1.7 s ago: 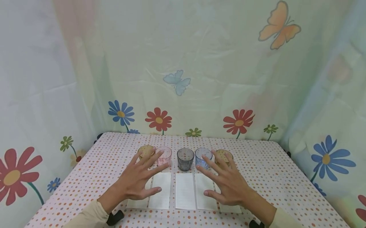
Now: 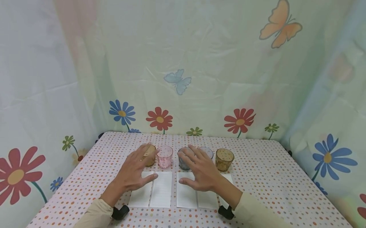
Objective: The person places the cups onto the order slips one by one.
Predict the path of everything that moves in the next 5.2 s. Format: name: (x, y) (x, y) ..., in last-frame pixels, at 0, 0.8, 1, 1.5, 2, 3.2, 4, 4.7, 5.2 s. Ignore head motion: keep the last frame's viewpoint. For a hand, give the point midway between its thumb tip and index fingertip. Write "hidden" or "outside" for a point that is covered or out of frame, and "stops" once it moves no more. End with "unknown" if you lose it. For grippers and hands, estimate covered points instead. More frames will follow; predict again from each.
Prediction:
left hand: (165, 162) (157, 158) (153, 156) (151, 155) (146, 154) (146, 155) (145, 155) (140, 156) (140, 159)
right hand: (186, 166) (176, 163) (172, 163) (166, 160) (158, 155) (154, 149) (152, 151) (151, 150) (150, 154)

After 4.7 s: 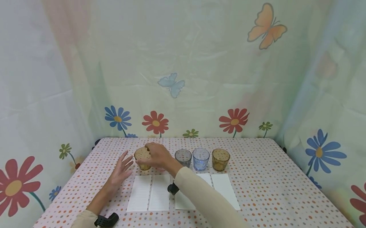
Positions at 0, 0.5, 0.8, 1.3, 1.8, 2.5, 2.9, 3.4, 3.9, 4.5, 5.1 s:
amber glass cup: (143, 158) (142, 161) (139, 165) (140, 174) (139, 180) stops
left hand: (138, 160) (137, 163) (136, 165) (136, 168) (138, 170) (139, 171) (140, 171) (140, 170) (143, 172) (147, 172) (149, 173)
right hand: (149, 154) (147, 158) (144, 162) (144, 171) (144, 177) (145, 179) (145, 178) (145, 173) (149, 159) (162, 150) (171, 153)

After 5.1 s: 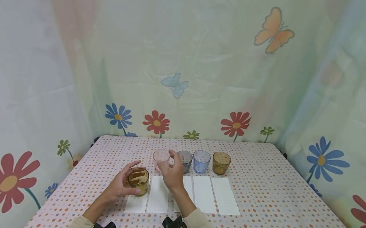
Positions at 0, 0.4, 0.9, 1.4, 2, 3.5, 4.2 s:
pink glass cup: (162, 160) (162, 160) (162, 159) (162, 159) (160, 161) (158, 165) (161, 168)
right hand: (172, 154) (169, 154) (172, 155) (172, 156) (170, 158) (167, 162) (171, 163)

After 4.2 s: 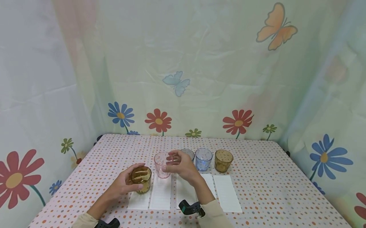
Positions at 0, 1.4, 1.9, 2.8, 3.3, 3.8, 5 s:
pink glass cup: (163, 165) (164, 172) (163, 175) (163, 179) stops
right hand: (173, 161) (175, 169) (174, 172) (173, 174) (173, 175) (173, 176) (179, 168)

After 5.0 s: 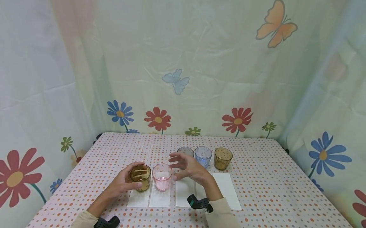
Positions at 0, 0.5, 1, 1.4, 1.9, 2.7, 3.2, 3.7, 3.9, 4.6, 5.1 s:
right hand: (178, 166) (183, 160) (187, 156) (190, 154) (194, 151) (193, 152) (193, 150) (191, 150) stops

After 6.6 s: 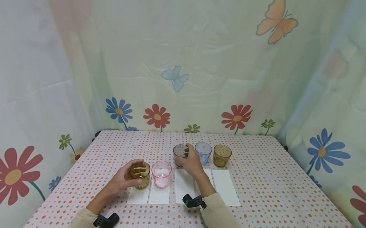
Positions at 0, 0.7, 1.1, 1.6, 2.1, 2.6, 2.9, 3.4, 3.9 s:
gray glass cup: (181, 155) (182, 155) (183, 155) (183, 155) (185, 157) (184, 160) (184, 162) (184, 165) (184, 169)
right hand: (188, 150) (189, 150) (190, 149) (189, 149) (191, 151) (189, 156) (189, 159) (190, 163) (190, 167)

